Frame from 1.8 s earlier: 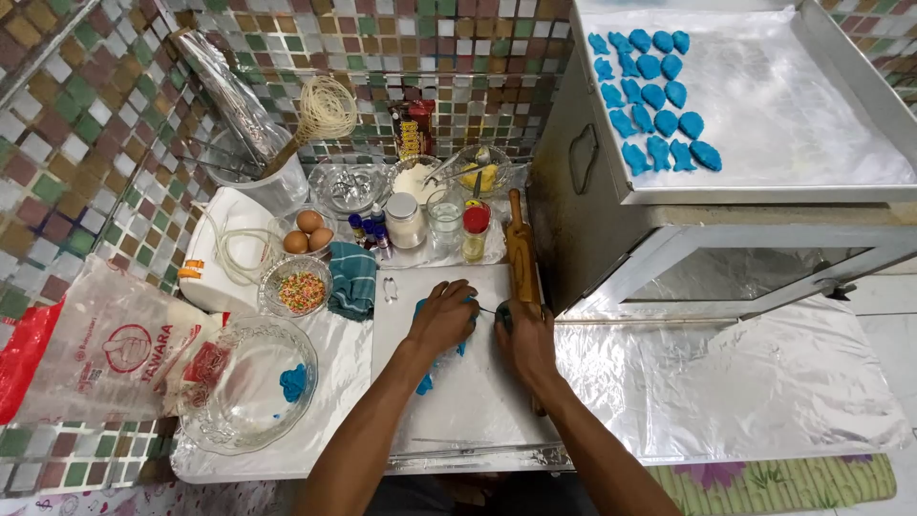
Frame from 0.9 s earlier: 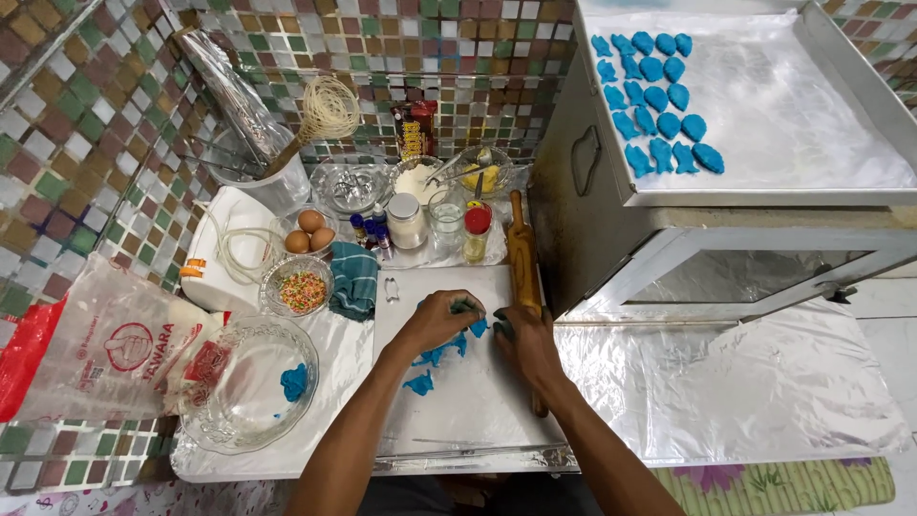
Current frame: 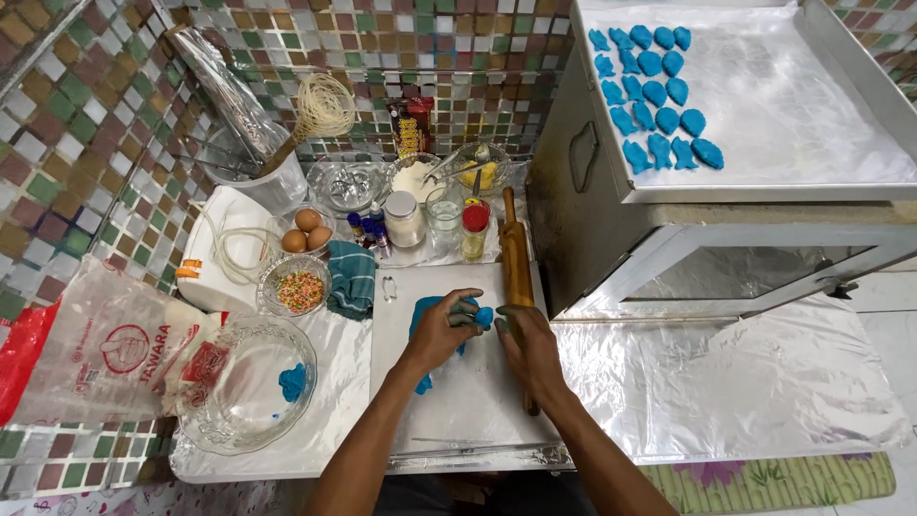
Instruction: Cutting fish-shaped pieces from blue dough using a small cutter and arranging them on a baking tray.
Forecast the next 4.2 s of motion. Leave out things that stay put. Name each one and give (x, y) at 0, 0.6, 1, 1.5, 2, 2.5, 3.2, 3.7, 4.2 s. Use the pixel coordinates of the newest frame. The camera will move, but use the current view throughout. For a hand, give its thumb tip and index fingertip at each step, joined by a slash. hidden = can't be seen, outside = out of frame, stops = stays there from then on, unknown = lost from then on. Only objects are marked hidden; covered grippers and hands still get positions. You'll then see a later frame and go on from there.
leaf-shaped blue dough piece: (484, 317) (492, 326) (499, 325) (502, 324) (513, 324) (525, 329) (712, 160) (757, 16) (737, 4)
small metal cookie cutter: (464, 312) (472, 327) (476, 327) (476, 328) (430, 304) (401, 303) stops
left hand: (479, 329)/(480, 291) (489, 343)/(493, 310) (494, 338)/(495, 315) (490, 332)/(495, 321) (430, 292)/(436, 288) (396, 291)/(403, 285) (406, 298)/(412, 292) stops
right hand: (500, 322)/(497, 310) (497, 323)/(492, 315) (506, 320)/(497, 317) (504, 327)/(497, 315) (522, 327)/(515, 315) (531, 331)/(525, 317) (729, 168)/(725, 141) (767, 11)/outside outside

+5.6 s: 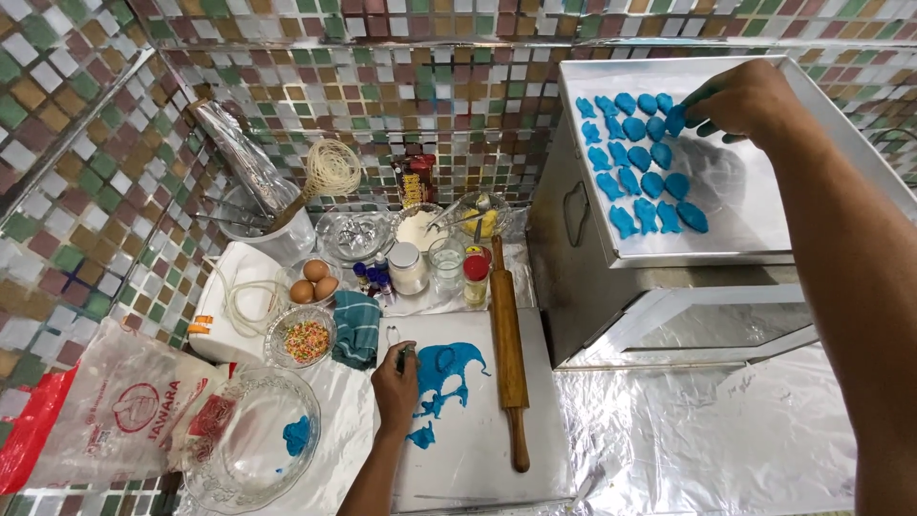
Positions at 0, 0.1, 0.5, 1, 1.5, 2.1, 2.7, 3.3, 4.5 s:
right hand: (689, 110)/(693, 102) (689, 112)/(690, 103) (691, 110)/(696, 96) (699, 94)/(707, 84) (688, 110)/(687, 108) (674, 116)/(708, 112) (691, 117)/(689, 98) (695, 124)/(710, 106) (588, 324)/(579, 307)

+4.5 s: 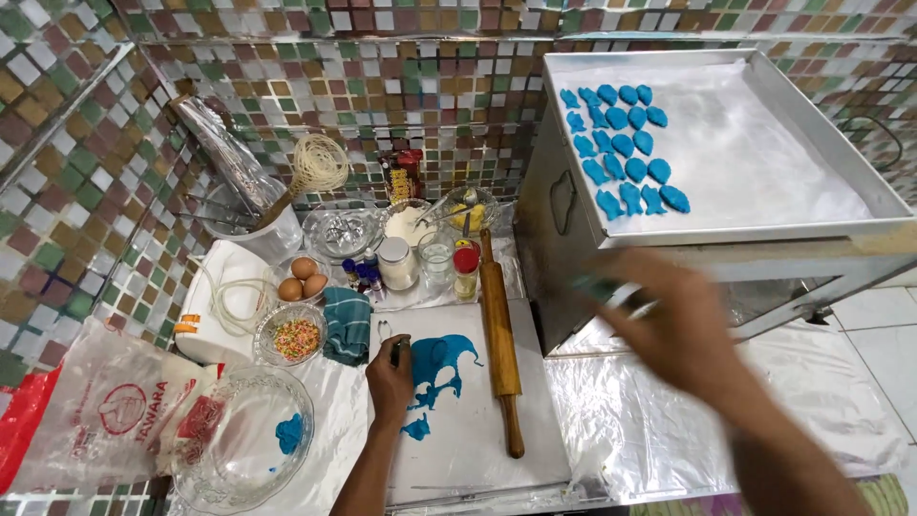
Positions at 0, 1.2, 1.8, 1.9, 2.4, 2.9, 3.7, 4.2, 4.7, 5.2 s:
small metal cookie cutter: (398, 350) (390, 351) (384, 352) (383, 353) (384, 352) (384, 352) (378, 350) (390, 366) hidden hidden
left hand: (405, 343)/(409, 336) (392, 343)/(398, 337) (386, 344)/(393, 336) (385, 344)/(392, 337) (385, 344)/(393, 337) (384, 343)/(391, 336) (385, 345)/(386, 336) (398, 359)/(405, 352) (400, 365)/(403, 366) (401, 366)/(403, 372)
right hand: (582, 299)/(572, 283) (460, 355)/(432, 347) (433, 378)/(413, 364) (430, 381)/(411, 366) (428, 382)/(410, 370) (436, 375)/(413, 361) (424, 385)/(423, 362) (410, 388)/(419, 364) stops

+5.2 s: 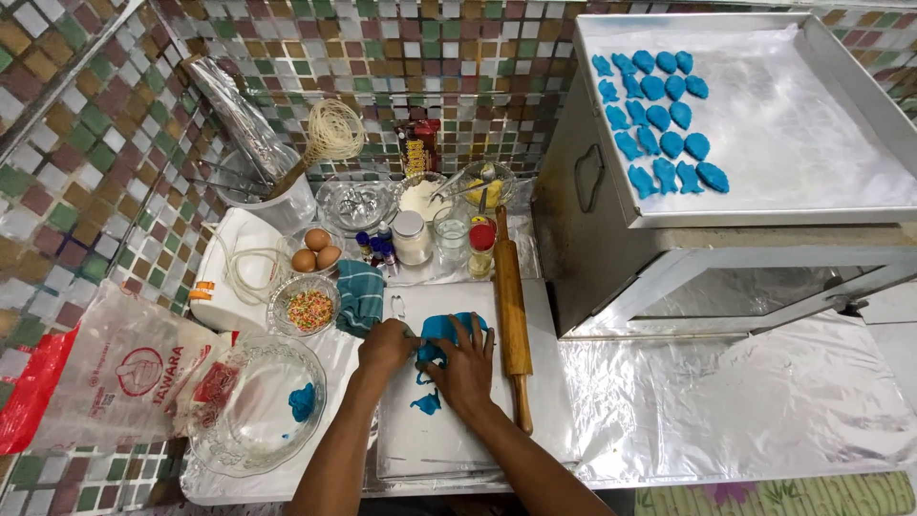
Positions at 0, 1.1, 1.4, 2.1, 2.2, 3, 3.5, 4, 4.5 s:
left hand: (413, 341)/(415, 346) (414, 341)/(419, 346) (413, 339)/(418, 344) (417, 357)/(425, 340) (414, 358)/(425, 341) (413, 354)/(423, 345) (414, 357)/(424, 344) (410, 357)/(421, 340) (421, 359)/(422, 337)
right hand: (425, 363)/(432, 343) (424, 361)/(433, 343) (425, 363)/(433, 341) (437, 350)/(433, 343) (437, 351)/(433, 344) (438, 349)/(431, 341) (439, 350)/(431, 339) (439, 349)/(431, 340) (455, 351)/(442, 326)

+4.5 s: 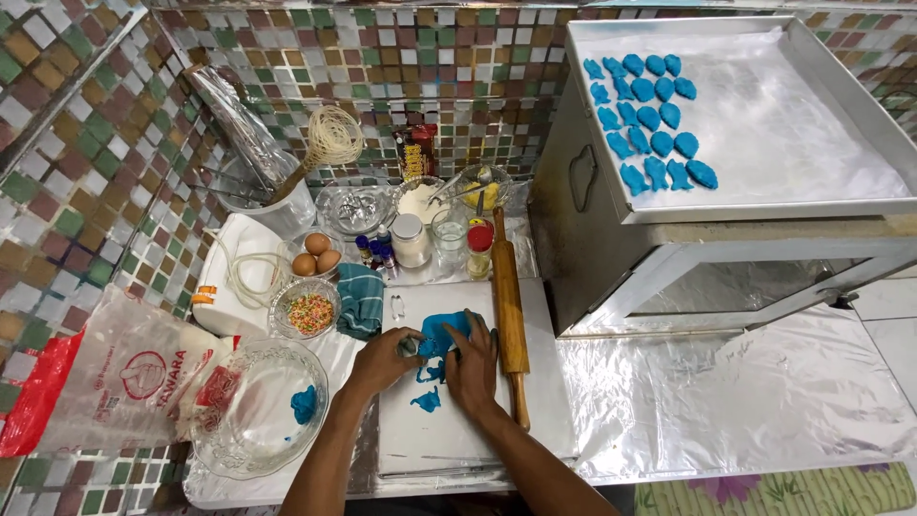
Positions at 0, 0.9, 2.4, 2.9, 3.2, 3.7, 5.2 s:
small metal cookie cutter: (410, 345) (419, 336) (484, 339) stops
small blue dough scrap: (428, 373) (428, 373) hidden (435, 356) (429, 364) (461, 405) (469, 412)
left hand: (421, 359)/(423, 338) (435, 347)/(428, 329) (441, 377)/(446, 362) (427, 358)/(439, 351) (424, 355)/(436, 347) (465, 415)/(471, 391) (421, 366)/(415, 368)
right hand: (455, 352)/(442, 327) (456, 353)/(447, 331) (472, 337)/(484, 321) stops

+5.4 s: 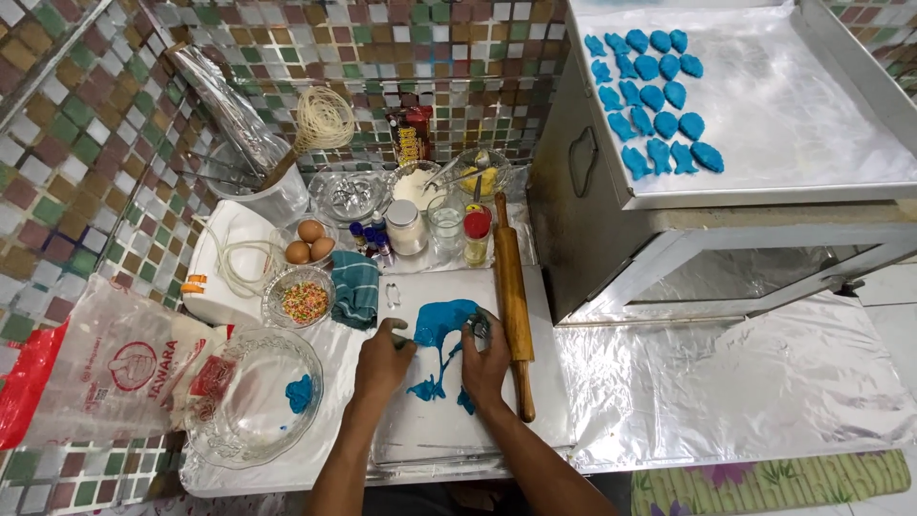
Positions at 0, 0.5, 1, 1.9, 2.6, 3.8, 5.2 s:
small metal cookie cutter: (480, 328) (470, 335) (470, 335) (471, 334) (470, 336) (437, 349) (439, 350)
thin pick tool: hidden (407, 344) (411, 367) (431, 368) hidden hidden hidden
left hand: (409, 344)/(404, 330) (408, 347)/(416, 342) (406, 382)/(406, 399) (432, 375)/(434, 348) (410, 353)/(419, 347) stops
right hand: (467, 326)/(478, 309) (457, 331)/(466, 313) (455, 333)/(466, 312) (457, 332)/(466, 312) (458, 330)/(466, 313) (429, 353)/(428, 330) (432, 353)/(428, 330)

